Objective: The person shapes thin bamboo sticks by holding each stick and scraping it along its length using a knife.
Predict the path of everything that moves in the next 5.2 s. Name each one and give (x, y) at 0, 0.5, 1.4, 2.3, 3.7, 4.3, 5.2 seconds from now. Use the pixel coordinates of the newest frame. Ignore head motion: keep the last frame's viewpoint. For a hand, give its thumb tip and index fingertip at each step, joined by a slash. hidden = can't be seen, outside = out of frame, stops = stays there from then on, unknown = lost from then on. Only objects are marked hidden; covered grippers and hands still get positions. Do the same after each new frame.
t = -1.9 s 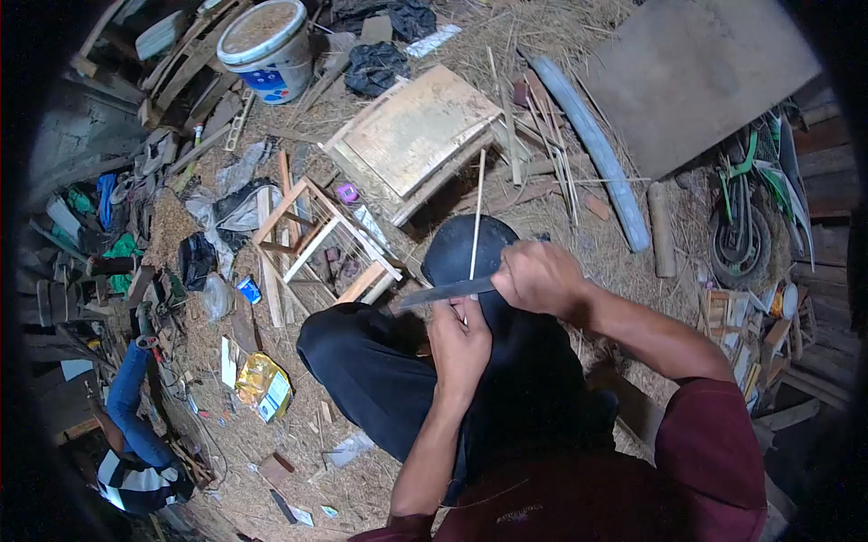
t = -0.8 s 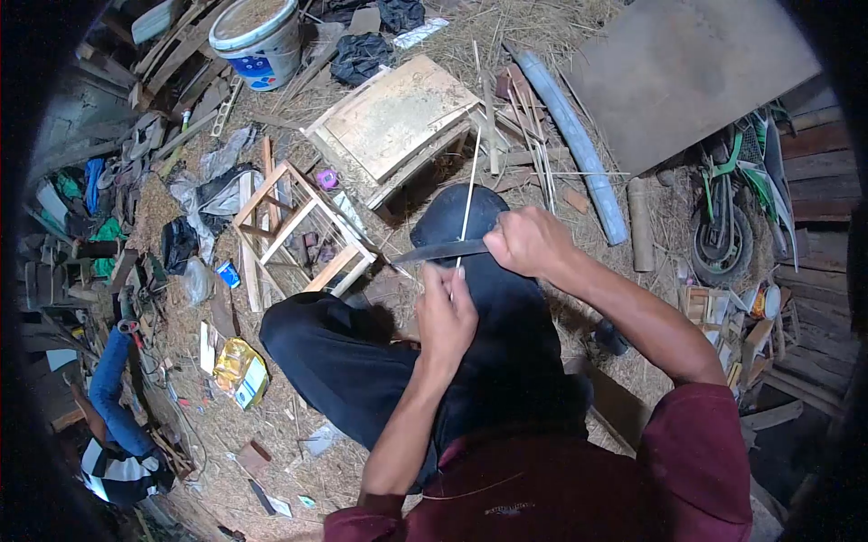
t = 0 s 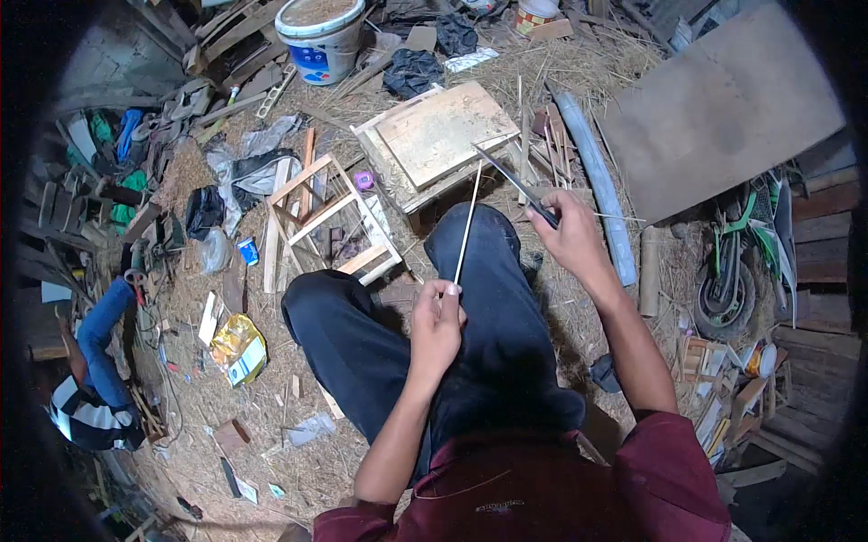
thin bamboo stick: (464, 247) (472, 233) (450, 267) (469, 244) (465, 253) (459, 297) (473, 247)
knife with dark handle: (525, 191) (467, 245) (478, 230) (462, 270) (516, 183) (477, 252) (482, 260)
left hand: (454, 286)/(457, 292) (462, 260)/(467, 275) (438, 312)/(451, 324) (455, 284)/(468, 302) (448, 294)/(460, 311) (440, 348)/(445, 356) (456, 284)/(460, 290)
right hand: (532, 206)/(549, 209) (502, 270)/(467, 243) (498, 256)/(478, 218) (493, 281)/(459, 256) (519, 211)/(507, 167) (501, 275)/(478, 239) (498, 283)/(480, 247)

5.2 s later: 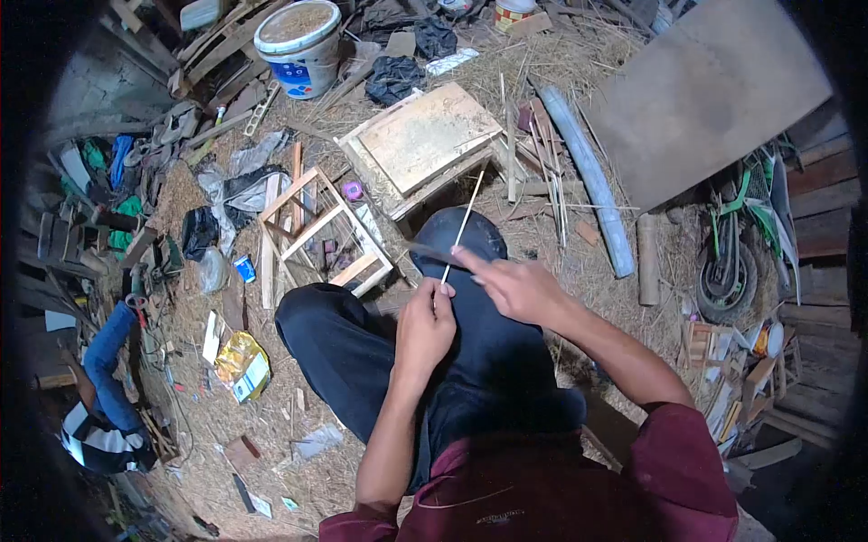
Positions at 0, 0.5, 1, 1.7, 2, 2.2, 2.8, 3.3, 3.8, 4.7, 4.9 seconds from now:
thin bamboo stick: (456, 249) (444, 300) (446, 257) (435, 324) (435, 299) (453, 266) (434, 324) (444, 294) (444, 320) (448, 303) (445, 312)
knife with dark handle: (465, 262) (454, 265) (451, 264) (459, 243) (485, 228) (456, 262) (464, 238) (483, 193) (463, 190) (464, 254) (460, 263)
left hand: (441, 288)/(446, 294) (429, 352)/(435, 355) (434, 298)/(447, 309) (424, 368)/(437, 384) (425, 351)/(437, 361) (444, 309)/(446, 312) (422, 373)/(428, 375) (430, 353)/(446, 365) (434, 346)/(460, 345) (446, 313)/(457, 326) (441, 320)/(454, 333)
right hand: (484, 284)/(462, 249) (480, 282)/(455, 253) (480, 280)/(456, 247) (482, 266)/(462, 234) (489, 250)/(481, 210) (483, 284)/(454, 255) (481, 263)/(468, 230) (472, 215)/(473, 226) (454, 224)/(452, 232) (492, 275)/(464, 246) (487, 282)/(457, 254)

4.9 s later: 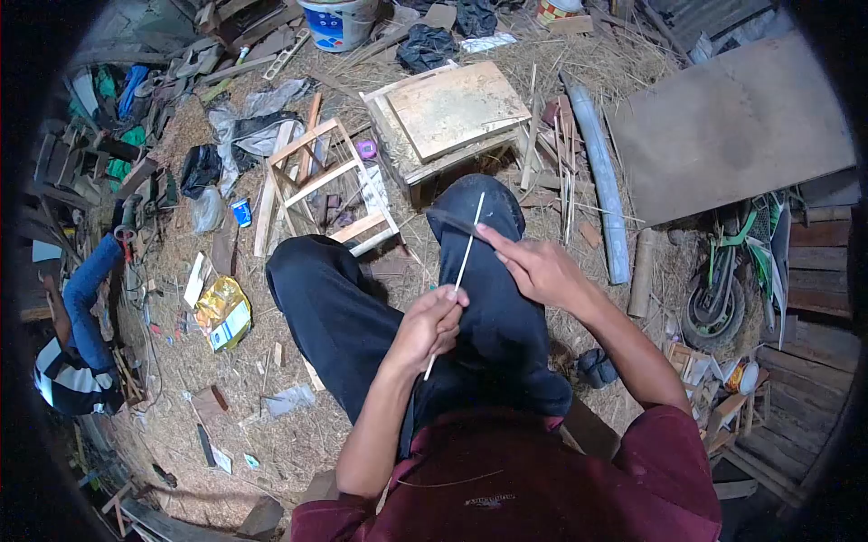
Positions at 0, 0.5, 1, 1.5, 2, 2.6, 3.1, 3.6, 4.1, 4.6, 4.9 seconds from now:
thin bamboo stick: (458, 282) (463, 302) (480, 251) (449, 283) (464, 254) (480, 251) (447, 300) (468, 282) (481, 249) (456, 297) (481, 243)
knife with dark handle: (481, 234) (493, 213) (479, 240) (506, 206) (468, 253) (481, 250) (494, 225) (492, 237) (481, 250) (528, 197) (481, 240)
left hand: (454, 289)/(465, 304) (457, 307)/(461, 324) (474, 256)/(483, 269) (441, 293)/(452, 309) (457, 260)/(465, 281) (474, 258)/(478, 273) (444, 315)/(447, 329) (460, 300)/(461, 314) (476, 266)/(482, 279) (451, 313)/(456, 320) (477, 261)/(480, 271)
right hand: (504, 259)/(481, 225) (514, 240)/(497, 204) (507, 262)/(480, 230) (517, 228)/(505, 194) (501, 269)/(470, 240) (513, 272)/(483, 243) (513, 253)/(498, 213) (513, 262)/(495, 228) (514, 274)/(487, 240) (538, 222)/(532, 187) (510, 267)/(485, 234)

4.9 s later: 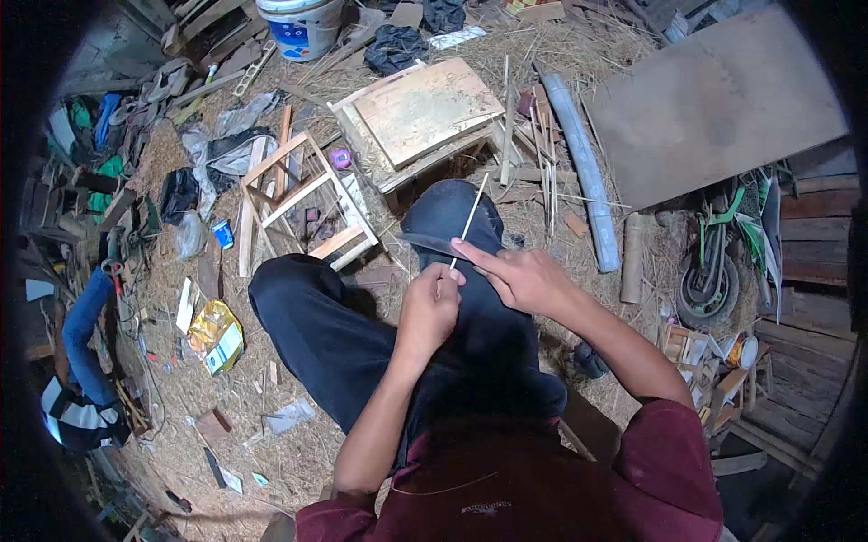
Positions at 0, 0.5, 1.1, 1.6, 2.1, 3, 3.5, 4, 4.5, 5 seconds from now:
thin bamboo stick: (457, 253) (418, 335) (448, 272) (454, 265) (428, 322) (440, 312) (441, 344) (472, 276) (453, 314) (430, 360)
knife with dark handle: (457, 251) (466, 227) (459, 255) (443, 256) (456, 230) (452, 267) (479, 228) (468, 260) (469, 257) (483, 229)
left hand: (454, 272)/(459, 282) (415, 358)/(423, 365) (445, 290)/(448, 304) (448, 286)/(457, 300) (420, 342)/(428, 357) (435, 337)/(443, 349) (434, 372)/(442, 386) (467, 283)/(475, 302) (443, 332)/(451, 353) (420, 384)/(424, 405)
right hand: (490, 276)/(460, 245) (488, 250)/(470, 215) (490, 278)/(462, 246) (474, 273)/(444, 243) (480, 255)/(457, 223) (487, 282)/(456, 251) (495, 260)/(478, 222) (495, 280)/(471, 246) (492, 277)/(469, 246) (502, 255)/(486, 220)

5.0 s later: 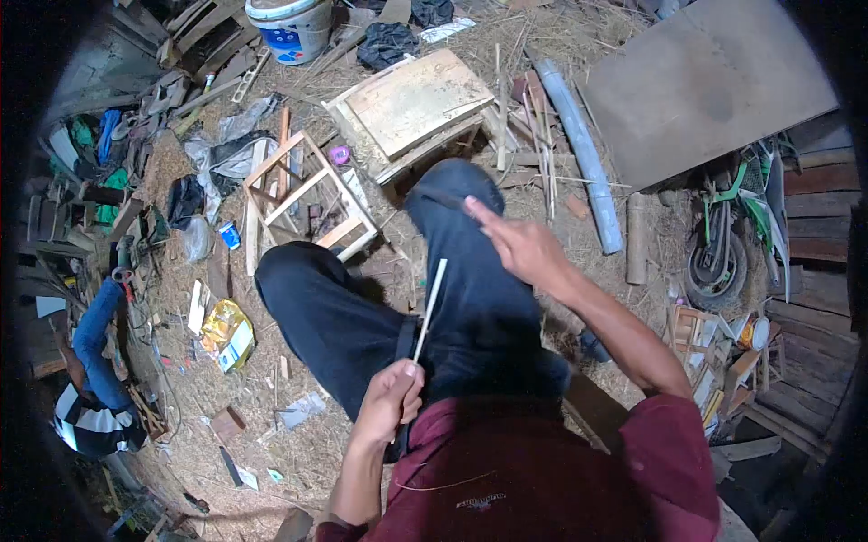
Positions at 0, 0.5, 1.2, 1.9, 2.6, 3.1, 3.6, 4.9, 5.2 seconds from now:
thin bamboo stick: (422, 339) (453, 249) (442, 280) (451, 286) (451, 269) (406, 329) (455, 256) (456, 271) (439, 302)
knife with dark handle: (469, 209) (455, 236) (466, 229) (464, 236) (457, 247) (477, 219) (462, 238) (466, 230) (461, 243)
left hand: (413, 362)/(418, 384) (452, 262)/(460, 275) (441, 301)/(449, 307) (445, 311)/(456, 320) (447, 290)/(453, 293) (401, 352)/(412, 356) (449, 278)/(453, 282) (449, 284)/(459, 301) (435, 319)/(441, 335)
right hand: (490, 234)/(471, 199) (484, 257)/(454, 228) (486, 254)/(466, 216) (487, 261)/(466, 228) (482, 264)/(457, 234) (496, 247)/(481, 209) (488, 261)/(463, 230) (494, 253)/(469, 222) (490, 261)/(462, 232)

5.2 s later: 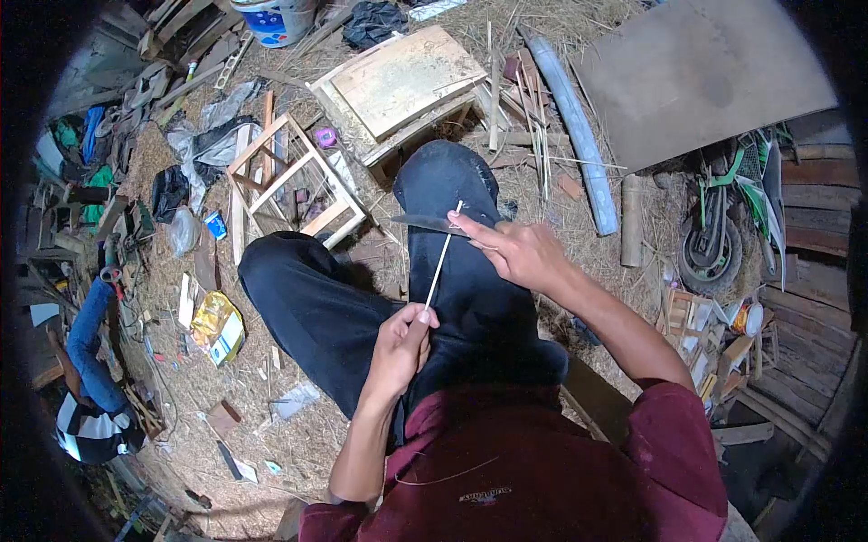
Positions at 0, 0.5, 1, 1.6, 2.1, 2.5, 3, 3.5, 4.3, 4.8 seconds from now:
thin bamboo stick: (431, 291) (434, 263) (437, 292) (456, 252) (433, 327) (453, 255) (433, 287) (447, 287) (440, 306) (454, 252)
knife with dark handle: (454, 228) (476, 211) (462, 226) (462, 227) (477, 189) (467, 224) (473, 191) (474, 183) (472, 194) (460, 228)
left hand: (427, 310)/(435, 326) (428, 283)/(434, 295) (434, 312)/(437, 325) (451, 262)/(458, 280) (425, 344)/(430, 361) (447, 267)/(458, 275) (426, 301)/(432, 314) (436, 310)/(440, 324) (428, 327)/(432, 345) (445, 274)/(448, 294)
right hand: (485, 247)/(455, 216) (495, 237)/(479, 196) (485, 250)/(463, 216) (491, 249)/(464, 217) (500, 220)/(483, 182) (492, 242)/(468, 209) (496, 216)/(477, 182) (497, 212)/(472, 180) (492, 219)/(472, 182) (492, 247)/(461, 217)

